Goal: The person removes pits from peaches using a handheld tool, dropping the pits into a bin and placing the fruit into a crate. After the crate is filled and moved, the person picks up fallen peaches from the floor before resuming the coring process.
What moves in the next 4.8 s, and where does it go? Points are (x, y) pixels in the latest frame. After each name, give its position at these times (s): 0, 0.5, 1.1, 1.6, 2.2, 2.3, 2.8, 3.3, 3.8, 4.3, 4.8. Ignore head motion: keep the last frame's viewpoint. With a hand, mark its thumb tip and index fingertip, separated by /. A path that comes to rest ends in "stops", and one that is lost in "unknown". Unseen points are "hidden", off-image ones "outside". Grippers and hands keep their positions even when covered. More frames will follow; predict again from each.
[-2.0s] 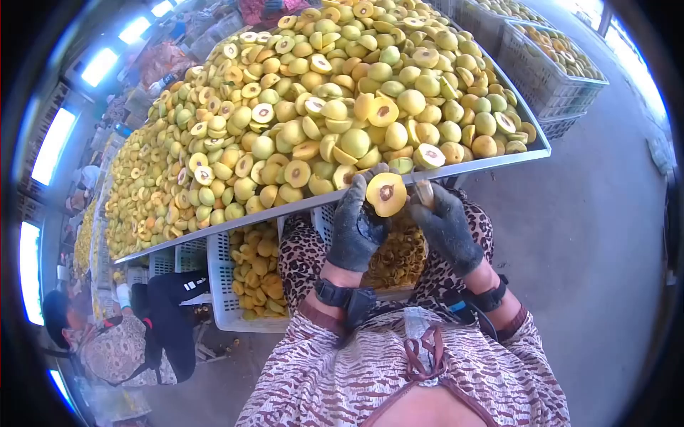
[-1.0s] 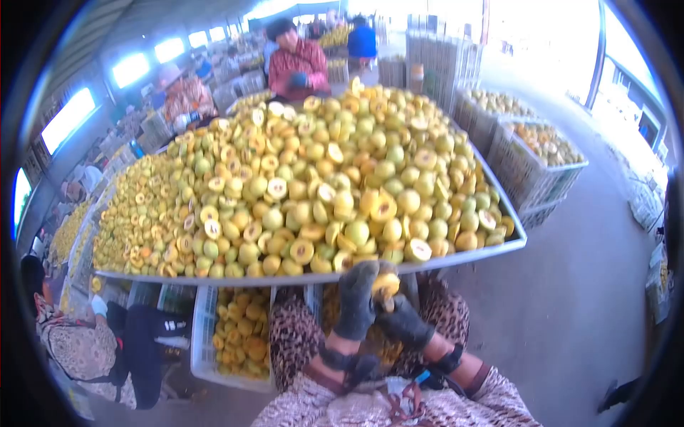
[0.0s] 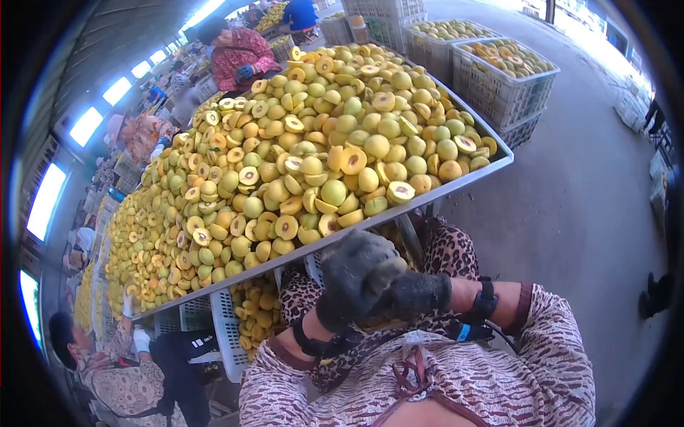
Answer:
pitting tool with wooden handle: hidden hidden (378, 286) (365, 238) (363, 247) (364, 253) (373, 290) (400, 273) (391, 240) (367, 241) (362, 252)
yellow peach half: (359, 252) (355, 273) hidden hidden hidden hidden hidden hidden hidden hidden hidden
yellow peach half: (337, 158) (337, 158) (338, 158) (333, 211) (354, 230) (358, 233) (261, 274) hidden hidden hidden hidden
yellow peach half: (353, 160) (353, 160) (353, 160) (353, 160) (353, 160) (353, 160) (353, 160) (360, 157) (349, 199) (349, 234) (350, 240)
left hand: (402, 261)/(390, 258) (340, 255)/(359, 265) (347, 161)/(321, 147) (314, 206)/(332, 194) (322, 221)/(350, 213) (323, 222)/(351, 217) (231, 254)/(246, 253) (362, 159)/(348, 151) (352, 197)/(348, 186) (324, 228)/(342, 214) (316, 226)/(340, 222)
right hand: (370, 309)/(355, 300) (342, 309)/(328, 292) (384, 292)/(384, 291) (356, 249)/(362, 250) (355, 250)/(358, 256) (353, 258)/(358, 262) (373, 306)/(376, 305) (402, 282)/(405, 280) (382, 249)/(387, 250) (362, 253)/(364, 254) (352, 261)/(355, 262)

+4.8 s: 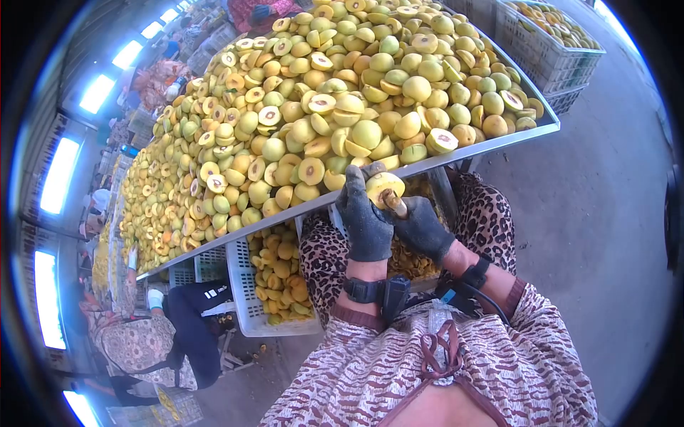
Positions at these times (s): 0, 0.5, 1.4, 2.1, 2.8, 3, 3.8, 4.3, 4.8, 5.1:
pitting tool with wooden handle: (395, 204) (396, 201) hidden (411, 236) (399, 213) (404, 217) (404, 199) (388, 213) (381, 214) (376, 207)
yellow peach half: (385, 190) (385, 191) (395, 270) hidden hidden hidden hidden hidden hidden hidden
yellow peach half: (311, 171) (311, 171) (311, 171) (313, 168) (344, 183) (374, 198) (389, 193) (374, 204) (363, 206) (356, 199)
left hand: (347, 171)/(374, 168) (350, 173)/(372, 168) (358, 248)/(380, 241) (322, 169)/(303, 152) (316, 188)/(341, 173) (340, 186)/(368, 175) (362, 194)/(376, 170) (337, 202)/(357, 181) (325, 210)/(350, 182) (348, 208)/(335, 184)
right hand: (385, 213)/(387, 214) (382, 215)/(387, 212) (362, 299)/(339, 283) (402, 255)/(411, 254) (396, 234)/(402, 224) (399, 236)/(407, 221) (400, 210)/(405, 214) (385, 227)/(397, 224) (374, 231)/(387, 227) (373, 236)/(380, 228)

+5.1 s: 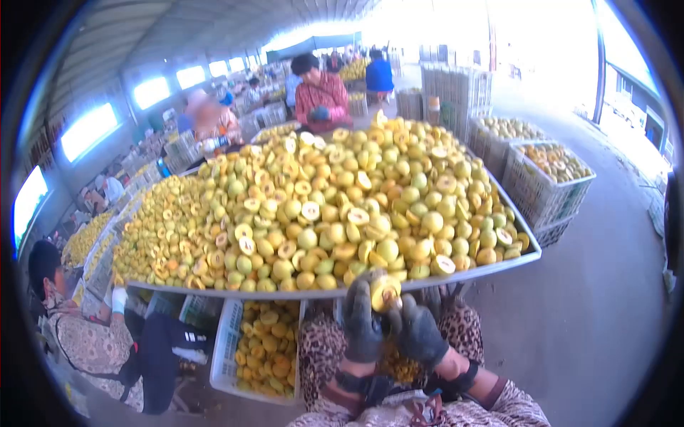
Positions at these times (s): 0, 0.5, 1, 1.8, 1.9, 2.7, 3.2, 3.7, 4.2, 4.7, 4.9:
pitting tool with wooden handle: (393, 303) (409, 314) (412, 328) hidden hidden (390, 341) (412, 322) (413, 313) (394, 325) (401, 324) (405, 315)
yellow peach half: (385, 292) (411, 302) (417, 315) (424, 315) (432, 324) hidden hidden hidden hidden hidden hidden
yellow peach half: hidden hidden hidden hidden hidden (332, 273) (357, 267) (395, 303) (383, 314) (395, 312) (405, 302)
left hand: (378, 297)/(372, 279) (392, 294)/(406, 288) (405, 287)/(421, 300) (421, 297)/(426, 297) (428, 301)/(432, 300) (341, 268)/(333, 264) (354, 268)/(354, 253) (376, 295)/(393, 282) (359, 297)/(385, 299) (376, 291)/(391, 296) (391, 290)/(400, 293)
right hand: (387, 324)/(393, 319) (404, 322)/(410, 321) (409, 335)/(401, 333) (422, 329)/(410, 338) (420, 338)/(412, 356) (388, 345)/(396, 351) (408, 330)/(414, 333) (408, 321)/(416, 323) (390, 334)/(397, 336) (396, 330)/(395, 327) (405, 318)/(402, 323)

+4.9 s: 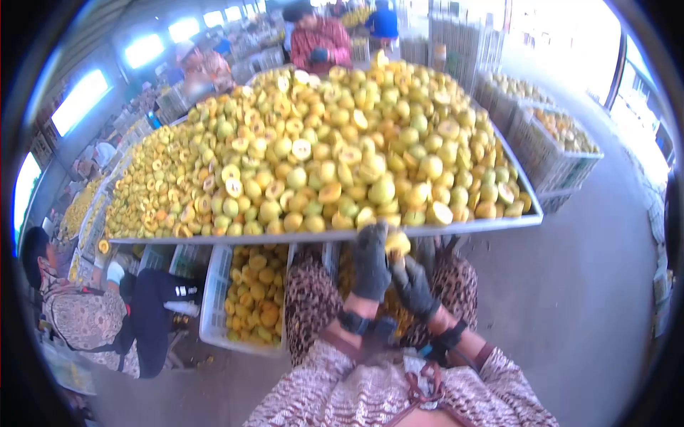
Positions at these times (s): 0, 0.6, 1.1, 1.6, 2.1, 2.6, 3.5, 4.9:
pitting tool with wooden handle: (397, 259) (392, 260) (388, 272) (383, 287) (377, 276) (404, 282) (388, 265) (412, 234)
yellow peach half: (397, 244) (395, 249) (394, 255) (389, 271) (288, 247) hidden hidden hidden
yellow peach half: (372, 226) (372, 226) (372, 226) (372, 226) (372, 226) (372, 222) (384, 250) hidden
left hand: (382, 229)/(392, 233) (379, 227)/(398, 236) (378, 231)/(393, 239) (366, 235)/(390, 254) (253, 232)/(281, 229) (377, 225)/(370, 211) (356, 229)/(383, 231) (383, 230)/(386, 222)
right hand: (396, 262)/(393, 268) (394, 268)/(386, 277) (390, 278)/(380, 281) (388, 290)/(386, 311) (383, 293)/(370, 294) (399, 288)/(400, 296) (381, 271)/(382, 277) (402, 239)/(396, 245)

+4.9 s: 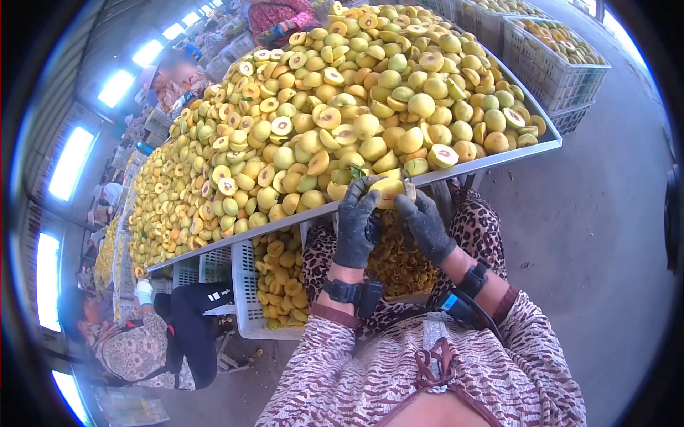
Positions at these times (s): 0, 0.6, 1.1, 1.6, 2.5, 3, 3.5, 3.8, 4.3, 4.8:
pitting tool with wooden handle: (409, 190) (411, 225) (411, 242) (398, 250) (432, 221) (394, 210) (402, 216) (405, 219) (375, 224) (364, 255)
yellow peach half: (387, 192) (395, 218) (394, 231) (382, 223) hidden hidden hidden hidden hidden hidden
yellow peach half: (367, 126) (367, 126) (367, 126) (367, 126) (364, 118) (375, 199) (385, 210) (386, 215) (358, 217) (350, 243)
left hand: (375, 193)/(378, 182) (371, 189)/(401, 196) (366, 192)/(402, 211) (341, 202)/(384, 199) (372, 120)/(368, 107) (357, 196)/(374, 177) (355, 197)/(383, 187) (365, 206)/(386, 192) (347, 215)/(358, 194) (333, 222)/(346, 223)
right hand: (399, 198)/(395, 205) (408, 239)/(411, 235) (409, 258)/(416, 269) (401, 262)/(403, 274) (424, 233)/(424, 240) (386, 220)/(386, 226) (394, 229)/(403, 221) (396, 232)/(406, 225) (370, 232)/(370, 239) (359, 264)/(357, 275)

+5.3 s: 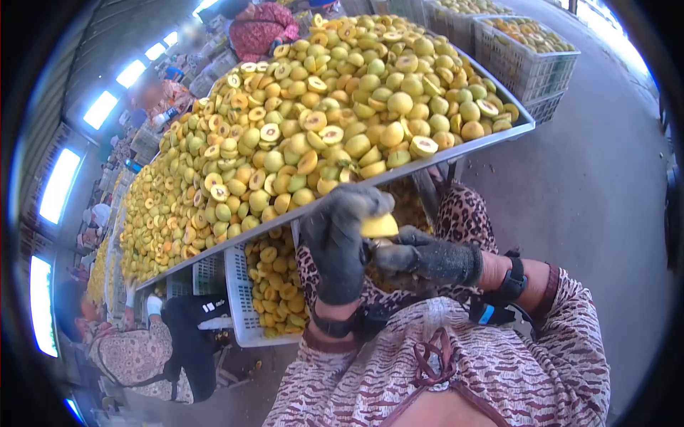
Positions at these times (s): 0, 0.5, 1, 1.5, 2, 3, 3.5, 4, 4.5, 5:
pitting tool with wooden handle: (378, 244) (398, 257) (394, 241) (368, 202) (385, 209) (400, 215) (362, 202) (372, 207) (380, 220) (362, 234)
yellow peach half: (378, 225) (259, 251) hidden hidden hidden hidden hidden hidden hidden hidden
yellow peach half: (308, 162) (308, 162) (313, 157) (351, 185) (374, 194) hidden hidden hidden hidden hidden
yellow peach half: hidden hidden hidden hidden hidden (304, 142) (337, 194) (356, 199) (366, 207) (350, 212)
left hand: (357, 201)/(373, 215) (230, 242)/(240, 233) (321, 158)/(304, 158) (322, 181)/(344, 166) (337, 182)/(368, 175) (309, 144)/(297, 130) (306, 192)/(338, 180) (323, 199)/(348, 182) (330, 198)/(361, 187) (310, 203)/(347, 196)
right hand: (378, 249)/(380, 273) (392, 253)/(394, 246) (390, 250)/(401, 246) (363, 213)/(366, 214) (378, 220)/(374, 220) (395, 228)/(400, 230) (356, 214)/(356, 218) (366, 221)/(364, 224) (374, 230)/(369, 233) (357, 242)/(355, 259)

